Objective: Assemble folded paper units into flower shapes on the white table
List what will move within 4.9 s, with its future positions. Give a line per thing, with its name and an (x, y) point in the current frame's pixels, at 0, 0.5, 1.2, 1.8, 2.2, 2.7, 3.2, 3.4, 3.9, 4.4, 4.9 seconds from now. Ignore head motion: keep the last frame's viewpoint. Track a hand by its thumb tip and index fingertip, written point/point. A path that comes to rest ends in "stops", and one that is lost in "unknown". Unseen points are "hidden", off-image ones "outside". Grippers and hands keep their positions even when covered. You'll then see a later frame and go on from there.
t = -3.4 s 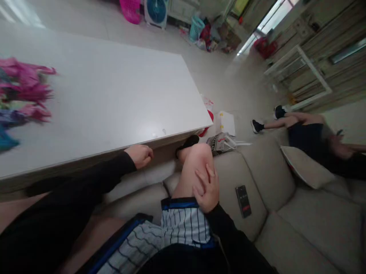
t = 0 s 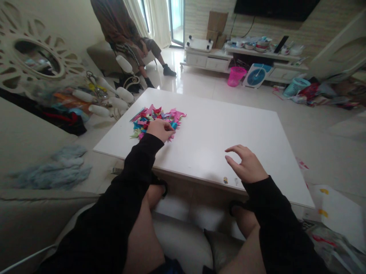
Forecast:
teal paper crane: (174, 126) (214, 148) (211, 152) (211, 158) stops
light pink paper crane: (170, 135) (170, 135) (170, 135) (170, 135) (168, 136) (193, 141) (208, 148) (209, 149) (204, 157) stops
purple paper crane: (160, 135) (160, 135) (160, 135) (160, 135) (160, 135) (160, 135) (160, 135) (160, 135) (160, 135) (160, 135) (168, 132)
left hand: (174, 132)/(173, 132) (205, 155)/(209, 155) (204, 153)/(202, 150) (176, 143)/(169, 141) (176, 146)/(170, 142) (189, 142)/(190, 141) (204, 150)/(205, 148) (206, 152)/(206, 151) (196, 144)/(197, 143) (177, 144)/(171, 139) (177, 141)/(173, 137)
right hand: (226, 156)/(224, 154) (218, 147)/(216, 147) (214, 152)/(213, 151) (214, 157)/(212, 154) (215, 159)/(214, 155) (224, 150)/(222, 151) (213, 145)/(213, 147) (211, 146)/(213, 149) (203, 154)/(204, 157) (204, 155)/(205, 154) (213, 154)/(212, 155)

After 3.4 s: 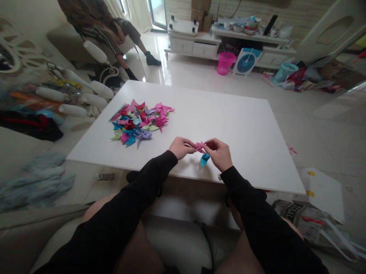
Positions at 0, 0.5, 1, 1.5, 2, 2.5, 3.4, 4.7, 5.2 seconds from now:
light pink paper crane: (200, 147) (195, 156) stops
purple paper crane: (145, 135) (145, 135) (145, 135) (153, 131) (208, 139) (205, 144) (220, 150) (207, 162) (207, 162)
left hand: (197, 151)/(197, 149) (186, 142)/(187, 141) (165, 144)/(158, 138) (165, 140)/(161, 135) (196, 159)/(206, 152) (193, 152)/(198, 152) (186, 158)/(188, 158) (189, 172)/(196, 165) (186, 169)/(189, 161)
right hand: (202, 144)/(204, 146) (195, 152)/(196, 155) (196, 153)/(197, 152) (206, 152)/(204, 153) (207, 145)/(209, 140) (209, 145)/(209, 145) (224, 150)/(222, 150) (212, 163)/(210, 163) (214, 164)/(211, 163)

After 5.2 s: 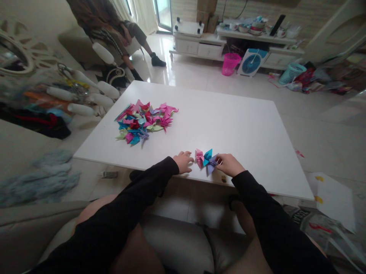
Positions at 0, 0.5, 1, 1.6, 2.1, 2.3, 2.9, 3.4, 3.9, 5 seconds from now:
lavender paper crane: (144, 135) (143, 136) (170, 139) (211, 144) (216, 145) (215, 147) (212, 154) (215, 154) stops
magenta paper crane: (166, 122) (166, 122) (166, 122) (166, 122) (166, 122) (166, 122) (166, 122) (166, 122) (166, 122) (208, 138)
left hand: (190, 170)/(193, 162) (158, 146)/(148, 145) unknown
right hand: (218, 166)/(215, 164) (222, 163)/(221, 161) (222, 156)/(222, 156) (214, 141)/(213, 145) (222, 143)/(221, 145) (219, 145)/(219, 147) (217, 149)/(216, 150) (222, 149)/(221, 151) (231, 149)/(229, 152) (213, 139)/(211, 140)

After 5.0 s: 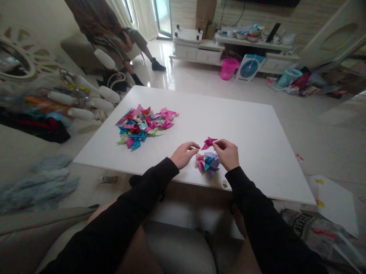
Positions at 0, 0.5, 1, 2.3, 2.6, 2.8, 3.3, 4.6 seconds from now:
magenta paper crane: (209, 143) (202, 148) (200, 152) (208, 153) stops
light green paper crane: (156, 132) (156, 132) (156, 132) (172, 132) (194, 136) (209, 148) (213, 153) (214, 148)
left hand: (198, 150)/(201, 150) (190, 146)/(193, 145) (189, 147)/(192, 147) (171, 134)/(172, 131) (190, 134)/(190, 133) (206, 143)/(202, 140) (211, 149)/(209, 140) (213, 148)/(210, 147)
right hand: (214, 144)/(212, 145) (207, 147)/(207, 149) (207, 150)/(207, 152) (226, 151)/(225, 153) (224, 148)/(222, 151) (225, 143)/(220, 145) (217, 148)/(217, 150) (220, 146)/(219, 144)

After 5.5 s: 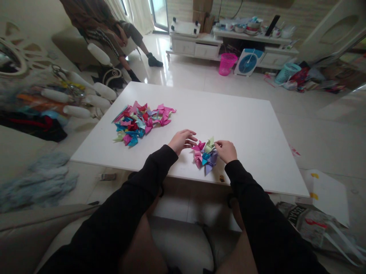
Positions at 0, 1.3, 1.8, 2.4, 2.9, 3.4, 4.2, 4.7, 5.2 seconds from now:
teal paper crane: (140, 133) (140, 133) (140, 133) (140, 133) (141, 131) (165, 115) (241, 137) (238, 144) (235, 144)
left hand: (193, 136)/(195, 135) (216, 175)/(212, 178) (157, 139)/(159, 139) (152, 141)/(145, 137) (153, 141)/(145, 139) (176, 134)/(170, 120) (224, 144)/(228, 143) (232, 140)/(222, 140) (226, 148)/(220, 140)
right hand: (216, 143)/(213, 145) (224, 147)/(221, 149) (223, 146)/(221, 148) (223, 146)/(221, 148) (223, 146)/(221, 148) (225, 143)/(223, 144) (235, 139)/(234, 135) (226, 142)/(227, 139) (226, 143)/(230, 135)

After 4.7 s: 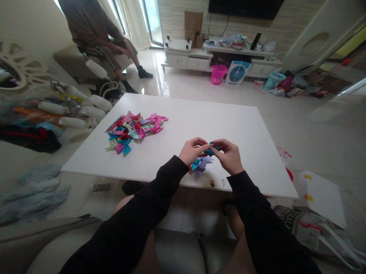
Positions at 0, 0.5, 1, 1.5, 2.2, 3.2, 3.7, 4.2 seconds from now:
left hand: (213, 145)/(206, 146) (209, 153)/(204, 145) (210, 155)/(204, 144) (194, 134)/(198, 143) (205, 145)/(202, 144) (209, 149)/(208, 145) (190, 130)/(197, 141) (184, 135)/(189, 138)
right hand: (210, 147)/(211, 144) (209, 148)/(213, 141) (208, 150)/(212, 141) (213, 145)/(217, 140) (218, 141)/(215, 141) (211, 146)/(211, 147) (219, 149)/(218, 150) (216, 152)/(213, 153)

